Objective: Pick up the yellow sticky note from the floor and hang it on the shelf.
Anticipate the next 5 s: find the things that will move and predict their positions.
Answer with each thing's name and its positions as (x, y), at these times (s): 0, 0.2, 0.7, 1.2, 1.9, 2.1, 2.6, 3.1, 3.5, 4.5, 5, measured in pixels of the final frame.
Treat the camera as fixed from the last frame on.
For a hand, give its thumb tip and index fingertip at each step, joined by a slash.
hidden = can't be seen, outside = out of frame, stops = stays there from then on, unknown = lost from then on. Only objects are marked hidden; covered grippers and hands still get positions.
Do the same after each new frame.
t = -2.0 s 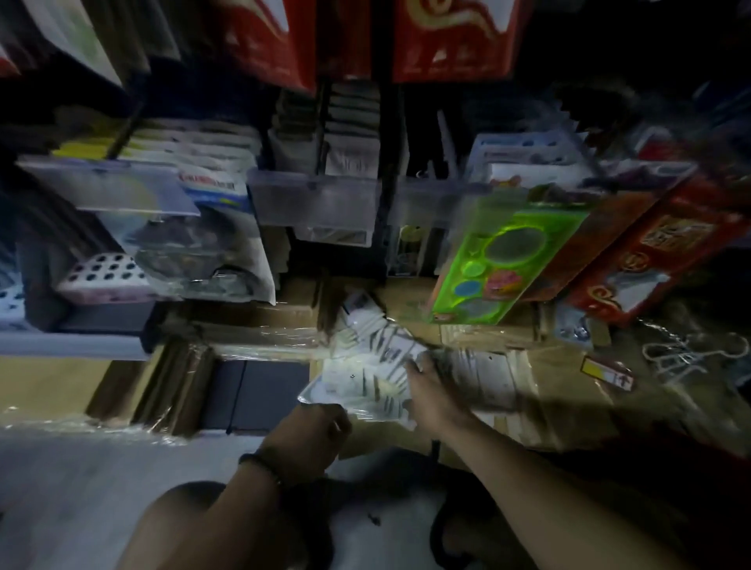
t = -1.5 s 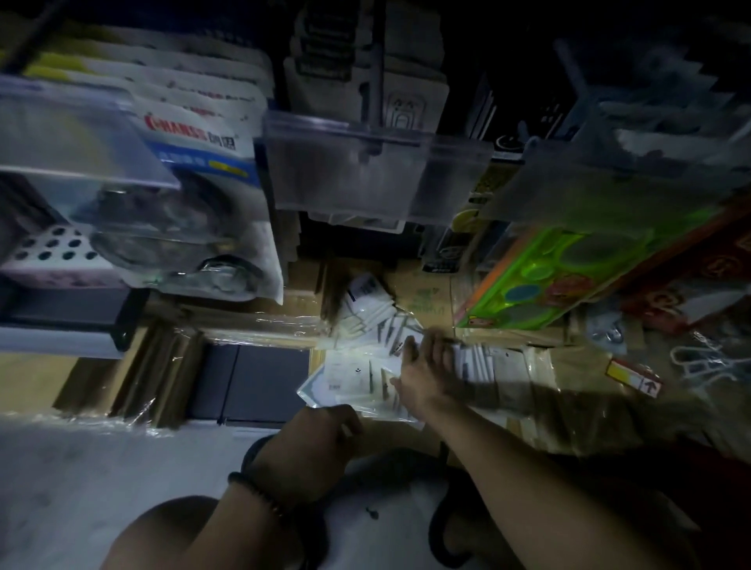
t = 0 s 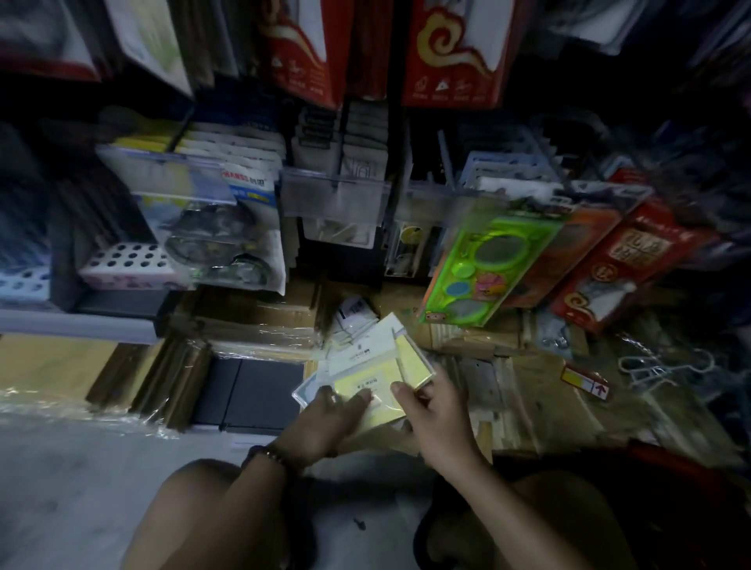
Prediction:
yellow sticky note pack: (371, 383) (370, 377) (432, 273) hidden hidden hidden hidden hidden hidden hidden hidden
yellow sticky note pack: (383, 362) (370, 350) (362, 231) hidden hidden hidden hidden hidden hidden hidden hidden
left hand: (373, 382)/(359, 397) (353, 397)/(364, 379) (374, 325)/(371, 267) unknown
right hand: (394, 383)/(402, 371) (398, 382)/(405, 364) (483, 295)/(599, 151) unknown

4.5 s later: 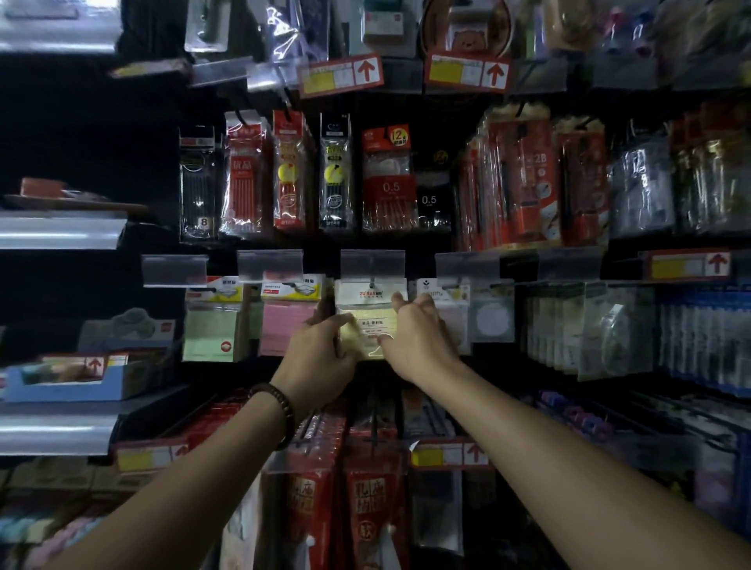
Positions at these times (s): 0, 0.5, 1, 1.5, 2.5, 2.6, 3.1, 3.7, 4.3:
left hand: (348, 348)/(351, 313) (324, 415)/(327, 397) outside outside outside outside outside outside outside
right hand: (385, 334)/(398, 290) (412, 386)/(411, 368) outside outside outside outside outside outside outside

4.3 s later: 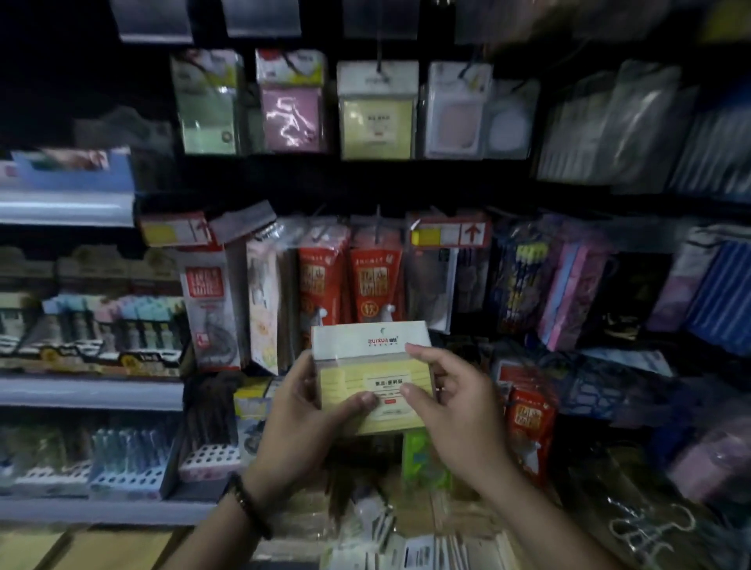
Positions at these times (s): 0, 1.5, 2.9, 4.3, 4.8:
yellow sticky note pack: (385, 376) (381, 91) hidden hidden hidden
yellow sticky note pack: (361, 380) (293, 118) (372, 91) (377, 109) (377, 109)
left hand: (371, 403)/(352, 361) (269, 116)/(270, 95) (347, 96)/(321, 57) (347, 260)/(347, 242) (364, 523)/(365, 515)
right hand: (402, 385)/(406, 347) (404, 101)/(402, 50) (407, 102)/(410, 54) (437, 220)/(430, 221) (456, 510)/(459, 515)

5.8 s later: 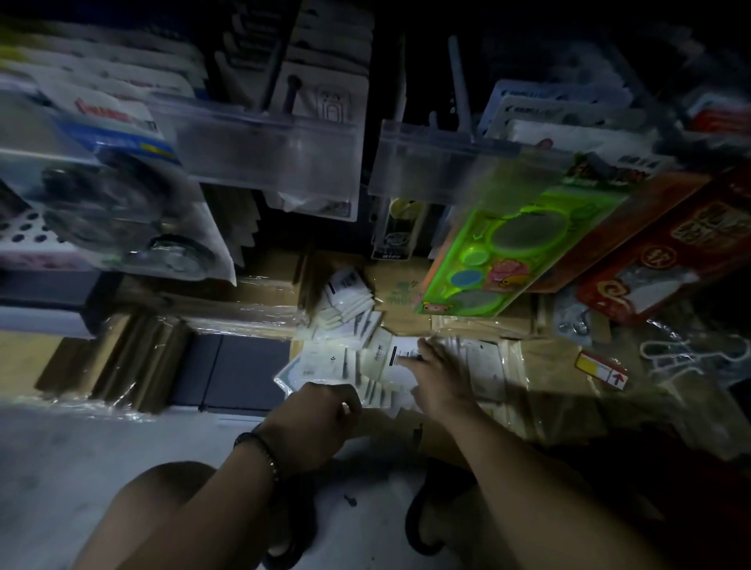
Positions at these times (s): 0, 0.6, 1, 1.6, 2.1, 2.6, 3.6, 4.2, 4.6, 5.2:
yellow sticky note pack: (406, 360) (400, 338) (362, 352) (414, 383) hidden hidden hidden hidden hidden hidden
yellow sticky note pack: hidden hidden (355, 347) (386, 358) hidden hidden hidden hidden hidden hidden
left hand: (353, 413)/(358, 412) (372, 386)/(349, 366) (342, 366)/(353, 353) (355, 409)/(366, 364) unknown
right hand: (421, 383)/(398, 353) (425, 341)/(419, 334) (400, 361)/(387, 355) (447, 395)/(456, 347) unknown

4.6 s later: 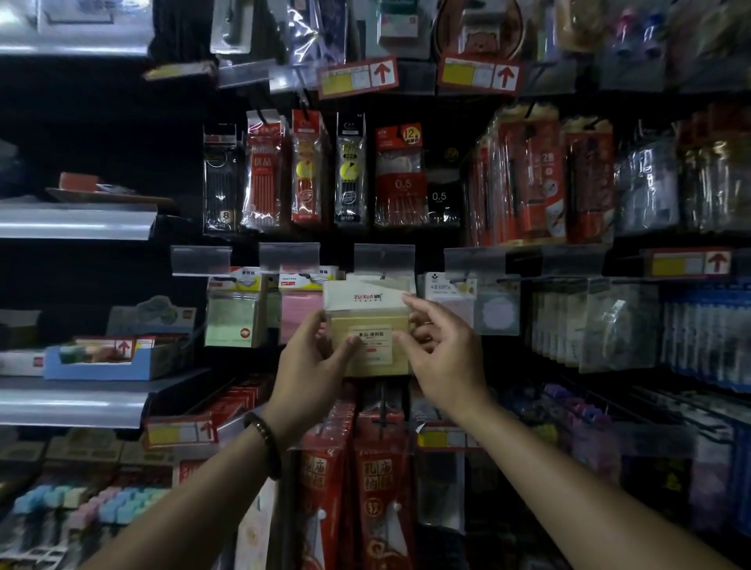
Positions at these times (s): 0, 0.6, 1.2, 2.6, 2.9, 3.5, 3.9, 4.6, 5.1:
yellow sticky note pack: (367, 328) (384, 308) (380, 310) hidden hidden hidden hidden hidden hidden
left hand: (357, 335)/(350, 314) (363, 334)/(363, 278) (371, 345)/(373, 291) outside outside outside outside outside outside
right hand: (396, 333)/(405, 293) (412, 311)/(416, 281) (399, 319)/(406, 282) outside outside outside outside outside outside

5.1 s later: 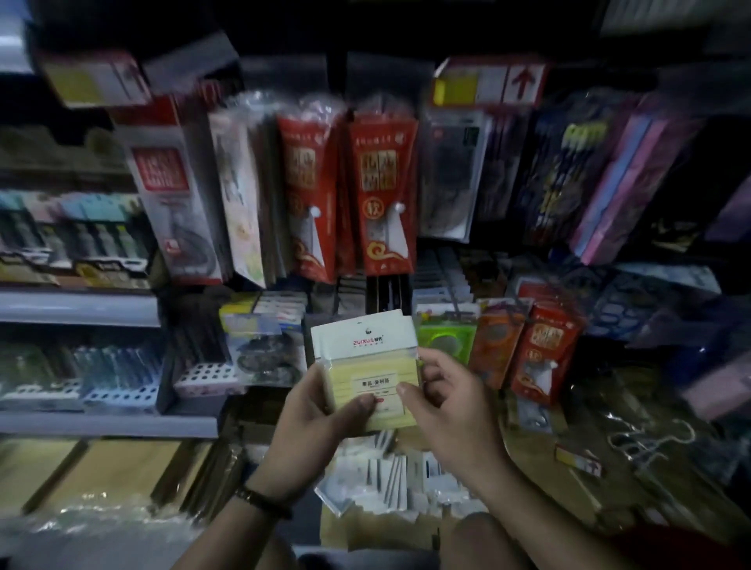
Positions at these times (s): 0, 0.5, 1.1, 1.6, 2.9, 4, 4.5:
yellow sticky note pack: (373, 374) (382, 156) outside outside outside hidden hidden
yellow sticky note pack: (360, 368) (344, 160) outside outside outside outside outside
left hand: (366, 402)/(357, 374) (360, 185)/(341, 151) outside outside outside outside outside
right hand: (399, 382)/(404, 353) (409, 172)/(431, 138) outside outside outside outside outside

